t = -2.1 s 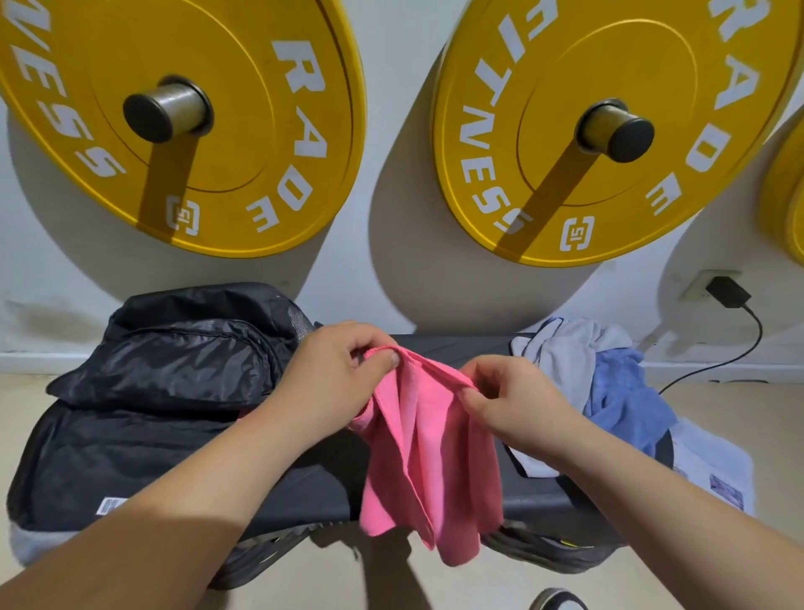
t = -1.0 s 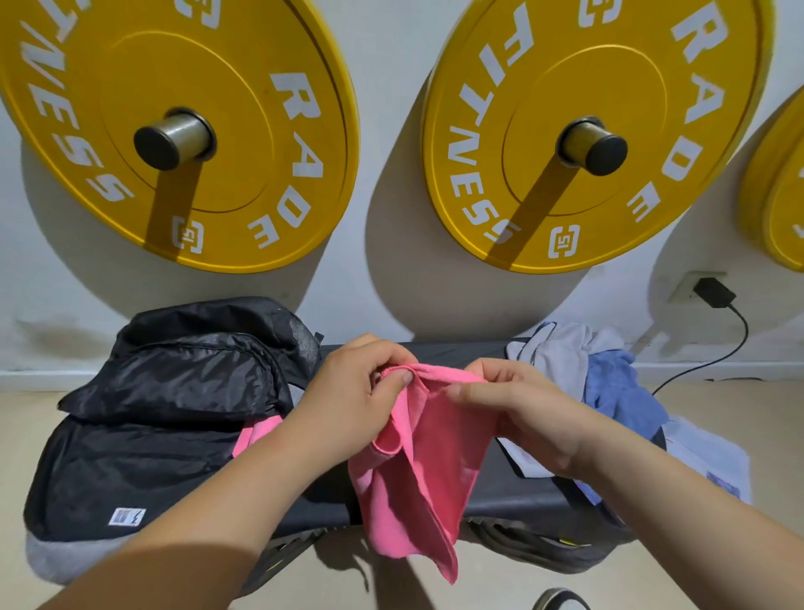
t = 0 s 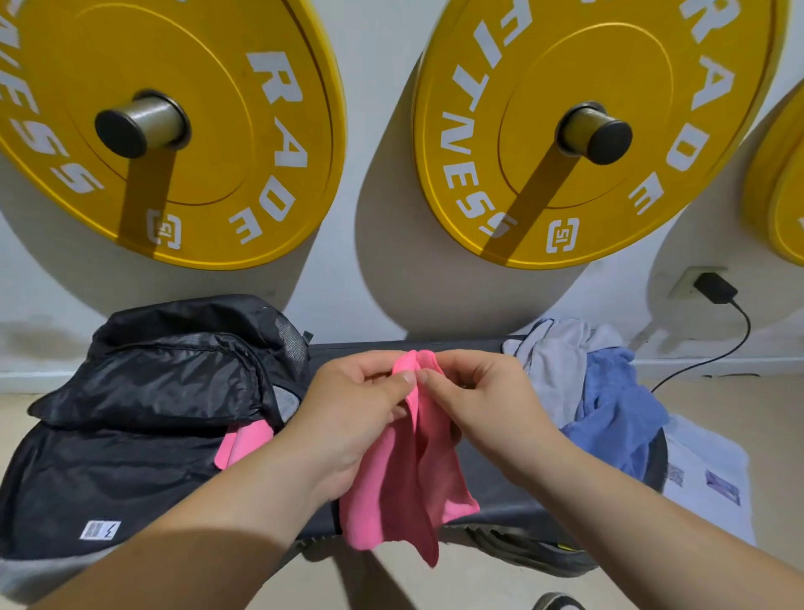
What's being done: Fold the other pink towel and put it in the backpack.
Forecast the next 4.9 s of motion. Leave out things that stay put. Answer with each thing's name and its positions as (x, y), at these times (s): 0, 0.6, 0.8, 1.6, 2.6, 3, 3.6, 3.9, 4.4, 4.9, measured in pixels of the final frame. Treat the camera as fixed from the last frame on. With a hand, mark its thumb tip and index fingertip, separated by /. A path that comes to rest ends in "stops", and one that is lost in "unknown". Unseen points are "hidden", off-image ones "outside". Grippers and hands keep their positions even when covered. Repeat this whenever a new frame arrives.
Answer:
pink towel: (407, 465) (401, 466) (401, 480) (391, 415) (358, 430) (395, 401) (411, 424) (395, 407) (399, 453) (407, 437)
left hand: (413, 377)/(430, 362) (399, 366)/(416, 368) (407, 370)/(423, 371) (369, 314)/(382, 319) (281, 327)/(294, 326) (278, 325)/(289, 322) (286, 322)/(306, 336) (293, 318)/(307, 337) (300, 328)/(304, 354) (408, 368)/(427, 373)
right hand: (422, 368)/(408, 374) (436, 361)/(427, 370) (414, 382)/(397, 390) (444, 397)/(444, 408) (456, 454)/(474, 434) (511, 348)/(524, 348) (539, 342)/(529, 331) (524, 352)/(528, 340) (499, 352)/(512, 368) (421, 367)/(418, 383)

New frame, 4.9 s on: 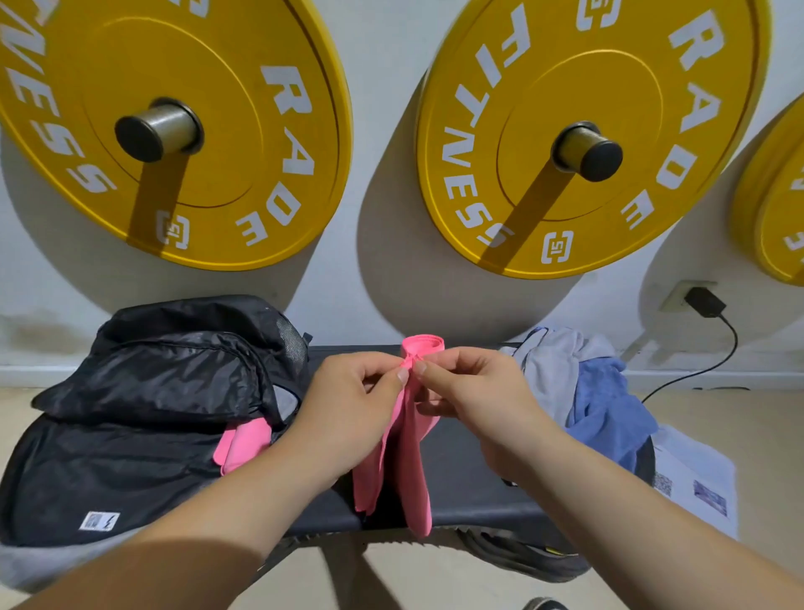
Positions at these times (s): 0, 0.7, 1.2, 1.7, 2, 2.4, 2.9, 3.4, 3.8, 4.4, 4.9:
pink towel: (402, 434) (396, 412) (402, 375) (390, 395) (386, 441) (386, 448) (387, 452) (387, 450) (387, 442) stops
left hand: (405, 368)/(423, 374) (374, 341)/(376, 343) (349, 308)/(358, 307) (341, 434)/(348, 433) (333, 486)/(339, 483) (333, 505)/(335, 501) (331, 499)/(338, 496) (350, 513)/(358, 510) (348, 487)/(351, 482) (356, 495)/(358, 486) (350, 474)/(342, 467)
right hand: (417, 368)/(414, 383) (440, 388)/(419, 373) (445, 310)/(444, 306) (442, 419)/(442, 416) (424, 516)/(431, 508) (412, 510)/(428, 516) (411, 495)/(428, 497) (411, 534)/(408, 514) (414, 487)/(417, 493) (419, 519)/(421, 504) (415, 472)/(421, 474)

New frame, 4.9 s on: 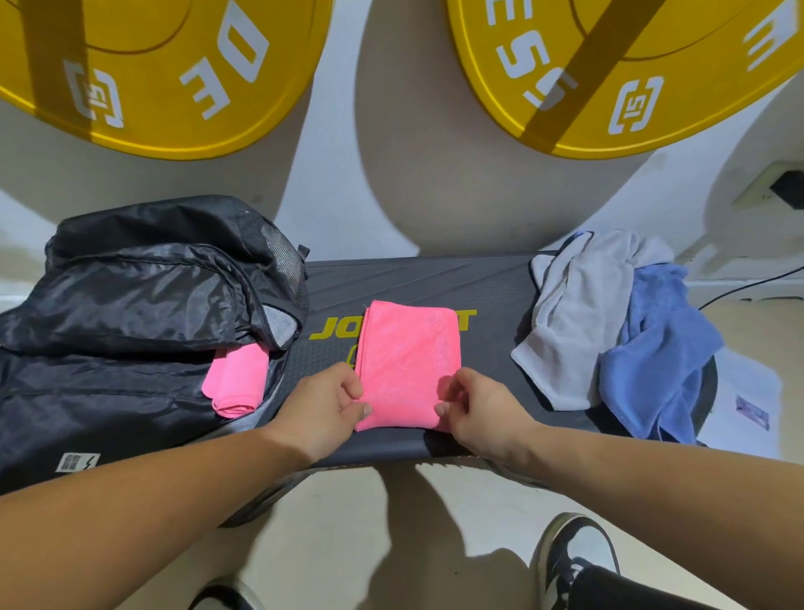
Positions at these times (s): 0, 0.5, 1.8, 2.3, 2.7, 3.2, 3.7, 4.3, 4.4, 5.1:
pink towel: (407, 365) (408, 362) (402, 390) (404, 381) (400, 387) (403, 377) (415, 328) (164, 378) (117, 399) (158, 417)
left hand: (365, 405)/(355, 397) (365, 418)/(379, 405) (373, 420)/(376, 415) (375, 438)/(374, 412) (370, 393)/(371, 386) (392, 392)/(391, 367) (409, 367)/(384, 354) (163, 377)/(141, 376) (115, 395)/(82, 378) (145, 414)/(151, 419)
right hand: (441, 401)/(449, 402) (437, 423)/(440, 400) (445, 402)/(443, 394) (426, 394)/(441, 390) (438, 373)/(444, 368) (426, 354)/(433, 357) (411, 313)/(410, 336) (218, 324)/(236, 361) (224, 330)/(226, 342) (200, 304)/(207, 307)

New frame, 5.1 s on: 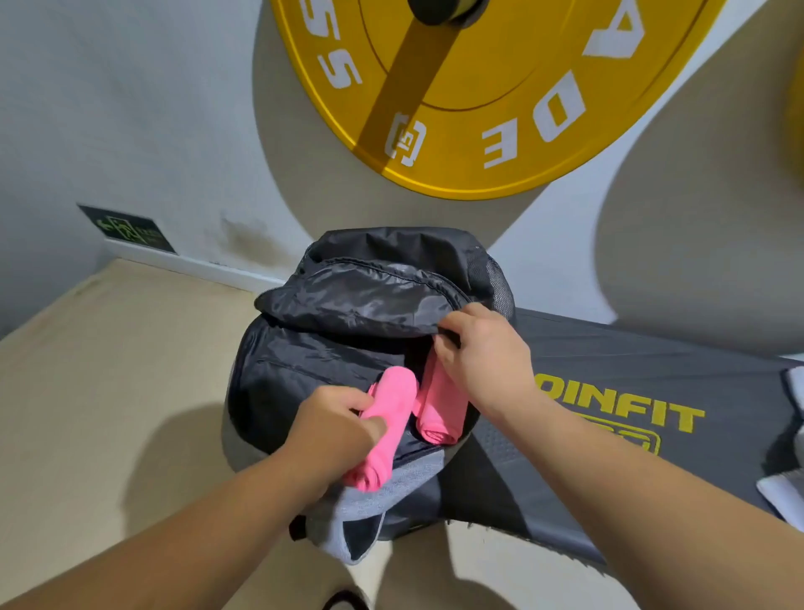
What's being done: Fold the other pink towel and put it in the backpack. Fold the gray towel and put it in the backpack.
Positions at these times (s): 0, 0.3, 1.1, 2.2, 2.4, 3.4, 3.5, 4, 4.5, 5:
pink towel: (384, 426) (417, 400) stops
gray towel: (789, 472) (789, 472) (789, 472) outside outside outside outside outside outside outside
left hand: (378, 420)/(381, 426) (421, 380)/(417, 364) (679, 402)/(691, 409) outside (798, 479)/outside outside (790, 495)/outside outside outside outside/(748, 500)
right hand: (440, 333)/(441, 335) (433, 348)/(438, 351) (679, 439)/(655, 419) (787, 466)/outside outside outside outside outside outside outside

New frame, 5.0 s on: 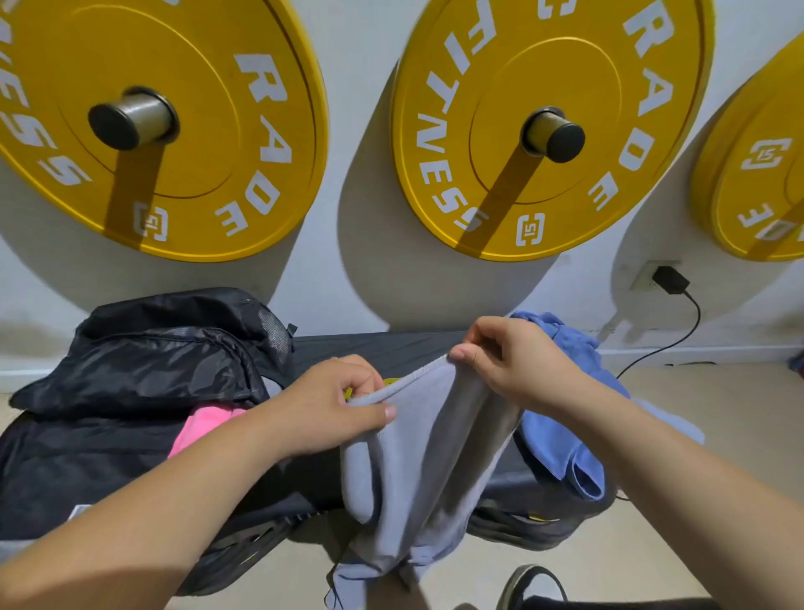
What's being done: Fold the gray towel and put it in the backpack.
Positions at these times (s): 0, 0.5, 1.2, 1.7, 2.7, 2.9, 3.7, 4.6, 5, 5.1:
gray towel: (421, 472) (386, 488) (407, 439) (394, 446) (402, 436) (419, 426) (384, 421) (393, 425) (381, 411) (376, 404)
left hand: (390, 413)/(350, 411) (398, 378)/(413, 372) (368, 418)/(360, 428) (397, 385)/(389, 375) (389, 396)/(389, 385) (364, 406)/(361, 414) (384, 355)/(387, 348) (397, 357)/(408, 359) (371, 335)/(380, 341) (363, 321)/(372, 325)
right hand: (452, 347)/(476, 360) (407, 370)/(408, 356) (478, 325)/(483, 341) (402, 371)/(418, 369) (431, 342)/(441, 346) (472, 327)/(478, 333) (394, 345)/(395, 352) (414, 366)/(383, 350) (390, 385)/(377, 351) (380, 398)/(385, 381)

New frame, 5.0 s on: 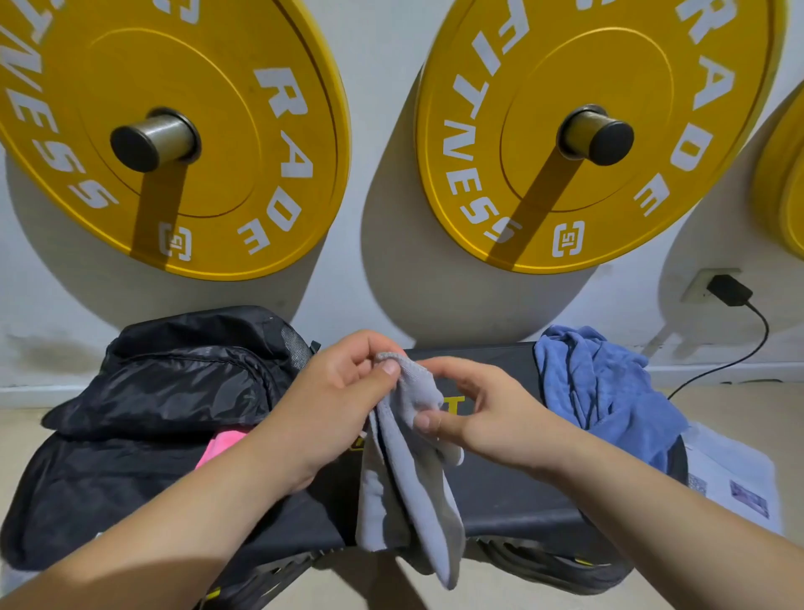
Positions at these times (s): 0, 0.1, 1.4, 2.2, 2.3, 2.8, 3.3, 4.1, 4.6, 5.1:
gray towel: (410, 472) (406, 467) (414, 387) (414, 382) (413, 343) (412, 445) (411, 456) (409, 456) (421, 431) (424, 437)
left hand: (396, 364)/(406, 370) (387, 349)/(397, 353) (284, 326)/(299, 319) (290, 314)/(305, 315) (289, 315)/(301, 313) (306, 486)/(312, 496) (311, 421)/(319, 433) (348, 449)/(339, 438) (362, 368)/(359, 361) (382, 434)/(362, 421)
right hand: (417, 419)/(403, 380) (407, 435)/(413, 414) (548, 317)/(555, 299) (530, 298)/(525, 295) (531, 290)/(526, 282) (528, 486)/(514, 483) (502, 409)/(499, 411) (466, 415)/(473, 412) (490, 441)/(495, 450) (477, 448)/(501, 463)

